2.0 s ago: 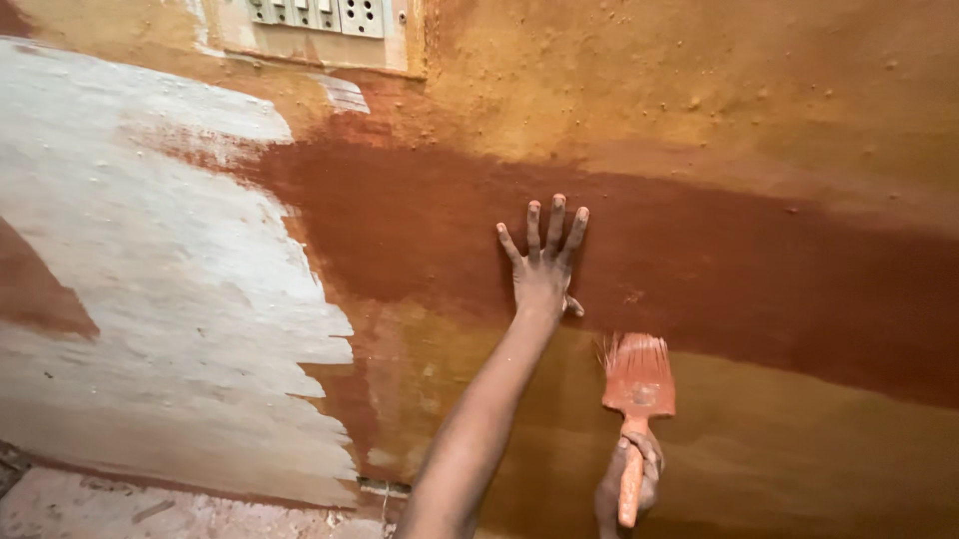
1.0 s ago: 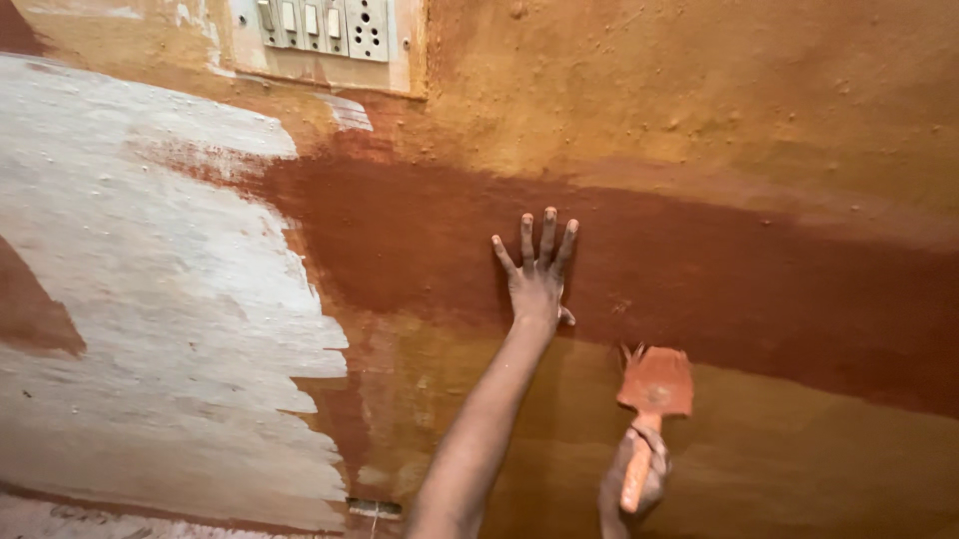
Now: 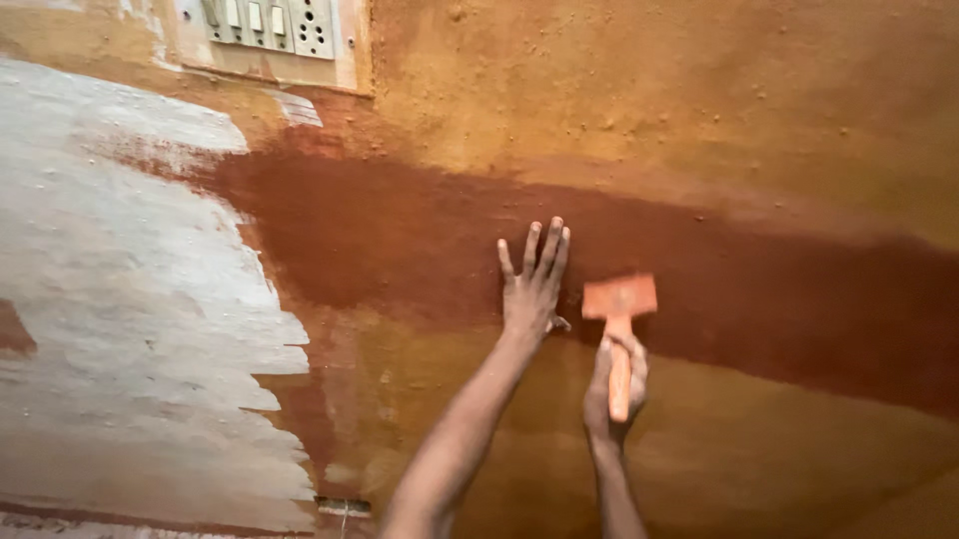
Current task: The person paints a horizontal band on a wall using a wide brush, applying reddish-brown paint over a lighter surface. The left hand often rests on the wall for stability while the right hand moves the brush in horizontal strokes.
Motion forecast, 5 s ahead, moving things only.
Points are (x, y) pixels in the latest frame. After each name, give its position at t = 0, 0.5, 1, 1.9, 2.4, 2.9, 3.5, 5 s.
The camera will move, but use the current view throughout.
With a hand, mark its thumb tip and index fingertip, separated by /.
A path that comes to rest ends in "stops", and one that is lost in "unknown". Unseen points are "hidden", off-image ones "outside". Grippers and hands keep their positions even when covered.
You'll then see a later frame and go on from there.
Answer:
wide orange paintbrush: (619, 325) (640, 419) (602, 283) (624, 291) (619, 280) (654, 293) (497, 278) (895, 323)
left hand: (561, 326)/(565, 230) (552, 328)/(555, 230) (550, 321)/(557, 228) (551, 319)/(558, 229) (467, 292)/(455, 204) (471, 297)/(459, 207) (467, 293)/(463, 212) (609, 340)/(601, 243)
right hand: (608, 345)/(612, 335) (632, 432)/(635, 424) (590, 328)/(596, 312) (616, 326)/(626, 312) (594, 319)/(595, 301) (641, 334)/(644, 322) (492, 329)/(488, 313) (868, 348)/(872, 346)

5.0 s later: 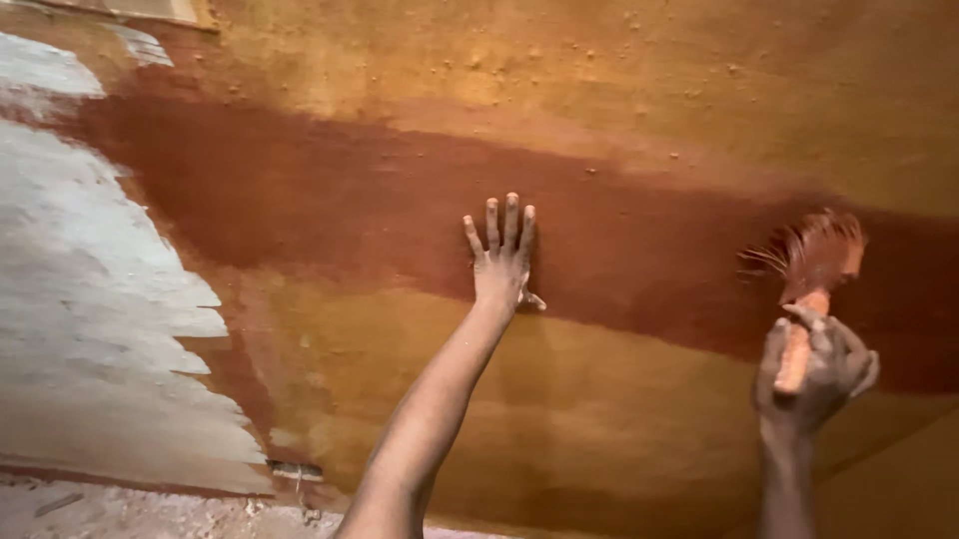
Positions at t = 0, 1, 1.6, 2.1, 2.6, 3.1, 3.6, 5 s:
wide orange paintbrush: (812, 298) (704, 301) (669, 288) (479, 337) (489, 321) (609, 304) (474, 344) (517, 290)
left hand: (539, 309)/(529, 207) (553, 311)/(536, 214) (471, 273)/(456, 189) (442, 245)/(470, 200) (443, 251)/(472, 201) (437, 268)/(468, 199) (415, 244)/(457, 201) (432, 247)/(473, 202)
right hand: (783, 324)/(788, 322) (658, 337)/(666, 322) (646, 329)/(667, 317) (488, 377)/(483, 367) (485, 366)/(480, 353) (572, 349)/(582, 334) (478, 392)/(473, 377) (518, 345)/(500, 331)

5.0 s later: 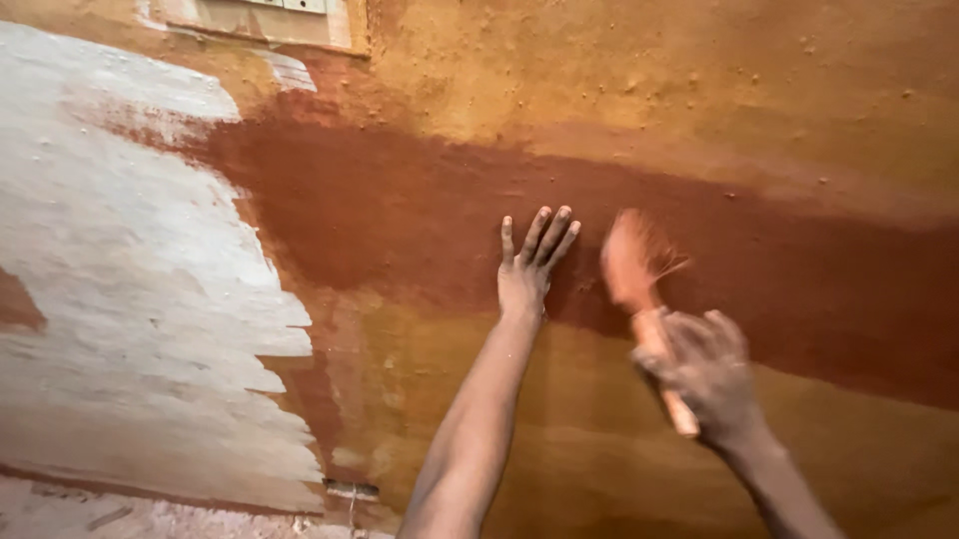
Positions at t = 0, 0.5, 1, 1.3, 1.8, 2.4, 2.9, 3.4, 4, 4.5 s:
wide orange paintbrush: (646, 313) (702, 264) (624, 335) (675, 274) (693, 271) (695, 310) (622, 362) (811, 308) outside (795, 329)
left hand: (527, 267)/(577, 221) (537, 292)/(578, 218) (531, 265)/(579, 216) (530, 290)/(572, 220) (521, 269)/(575, 217) (512, 285)/(556, 219) (528, 313)/(555, 222) (578, 314)/(556, 221) (702, 288)/(699, 218) (716, 270)/(695, 222)
right hand: (649, 370)/(632, 356) (709, 316)/(690, 300) (645, 376)/(618, 372) (671, 334)/(663, 320) (708, 328)/(688, 307) (697, 356)/(688, 348) (632, 407)/(626, 392) (771, 347)/(778, 338) (928, 356)/(939, 348) (786, 367)/(795, 355)

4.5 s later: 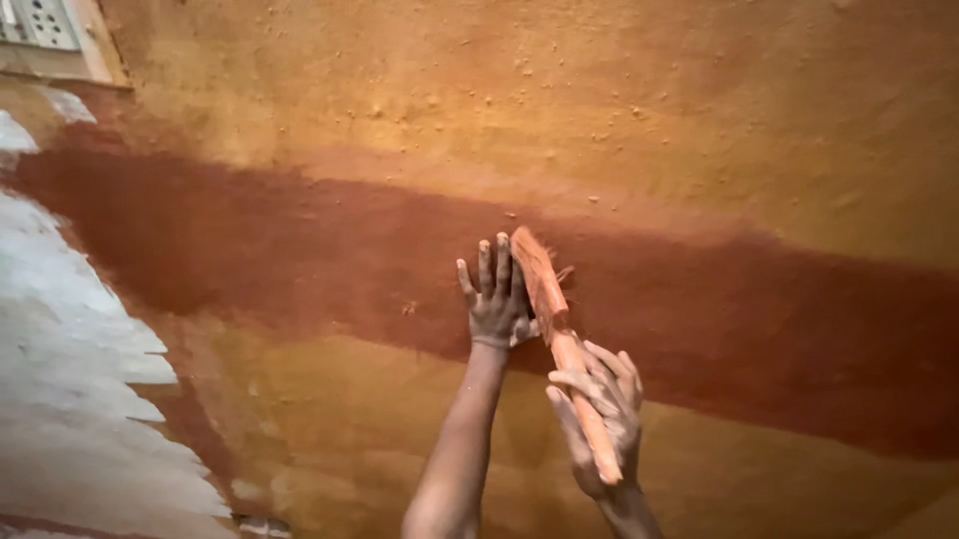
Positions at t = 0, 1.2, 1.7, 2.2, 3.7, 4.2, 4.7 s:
wide orange paintbrush: (563, 343) (698, 328) (696, 319) (558, 314) (549, 310) (641, 335) (540, 339)
left hand: (549, 286)/(514, 239) (529, 280)/(521, 266) (515, 279)/(491, 289) (516, 279)/(490, 287) (526, 345)/(524, 344) (507, 336)/(515, 329) (544, 354)/(536, 340)
right hand: (553, 381)/(561, 369) (667, 353)/(675, 346) (674, 352)/(683, 344) (550, 357)/(557, 343) (546, 344)/(552, 334) (612, 358)/(618, 351) (523, 411)/(547, 357)

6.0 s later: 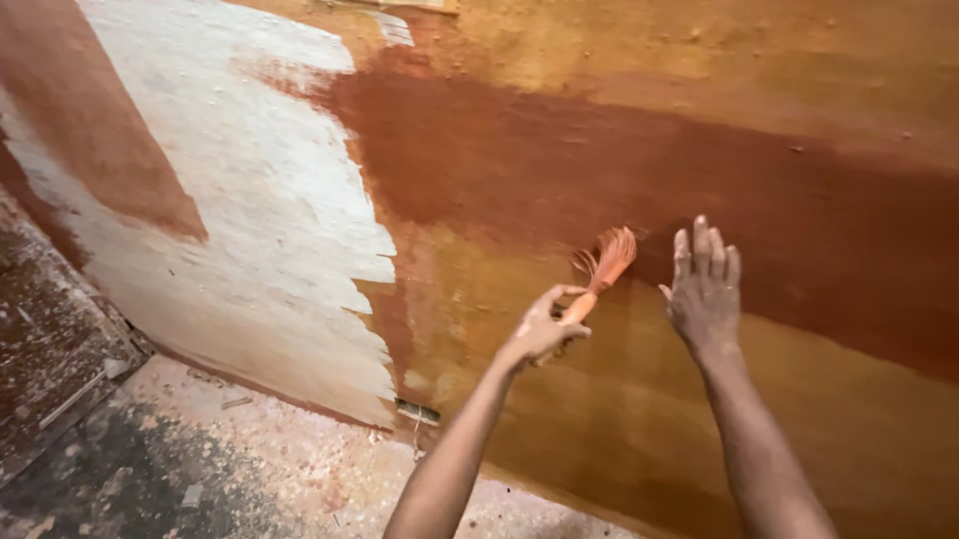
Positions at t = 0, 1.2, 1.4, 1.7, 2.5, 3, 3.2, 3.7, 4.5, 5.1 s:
wide orange paintbrush: (590, 295) (584, 269) (677, 301) (637, 270) (656, 256) (720, 330) (697, 290) (749, 325) (740, 319) (751, 265)
left hand: (582, 330)/(577, 290) (612, 291)/(580, 271) (688, 331)/(669, 298) (649, 298)/(624, 266) (664, 291)/(645, 258) (729, 344)/(706, 320) (714, 290)/(690, 268) (767, 349)/(747, 302) (752, 342)/(728, 307) (764, 289)/(738, 260)
right hand: (664, 287)/(683, 232) (745, 307)/(765, 260) (767, 303)/(790, 254) (795, 302)/(827, 244) (797, 314)/(835, 231) (796, 314)/(846, 231) (795, 312)/(848, 231) (787, 314)/(841, 231) (784, 317)/(838, 230) (858, 314)/(895, 222)

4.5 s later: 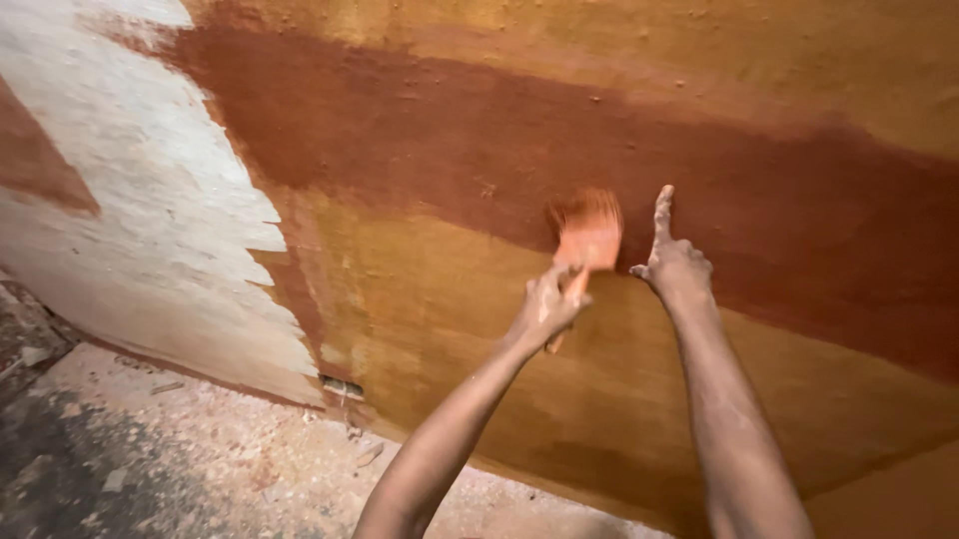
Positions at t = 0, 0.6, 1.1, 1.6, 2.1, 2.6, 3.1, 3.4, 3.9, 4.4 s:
wide orange paintbrush: (581, 273) (584, 219) (610, 232) (627, 315) (609, 183) (632, 263) (652, 316) (644, 224) (671, 322) (650, 240)
left hand: (588, 292)/(575, 262) (591, 241)/(576, 216) (621, 232)/(613, 216) (636, 321)/(626, 314) (622, 213)/(600, 179) (640, 257)/(637, 248) (663, 324)/(658, 315) (652, 217)/(641, 217) (686, 326)/(676, 309) (659, 251)/(651, 263)
right hand: (632, 272)/(670, 187) (691, 265)/(715, 178) (713, 266)/(707, 182) (714, 260)/(709, 181) (713, 259)/(713, 179) (718, 260)/(708, 185) (726, 259)/(740, 184) (721, 270)/(735, 185) (724, 272)/(733, 187) (715, 280)/(720, 189)

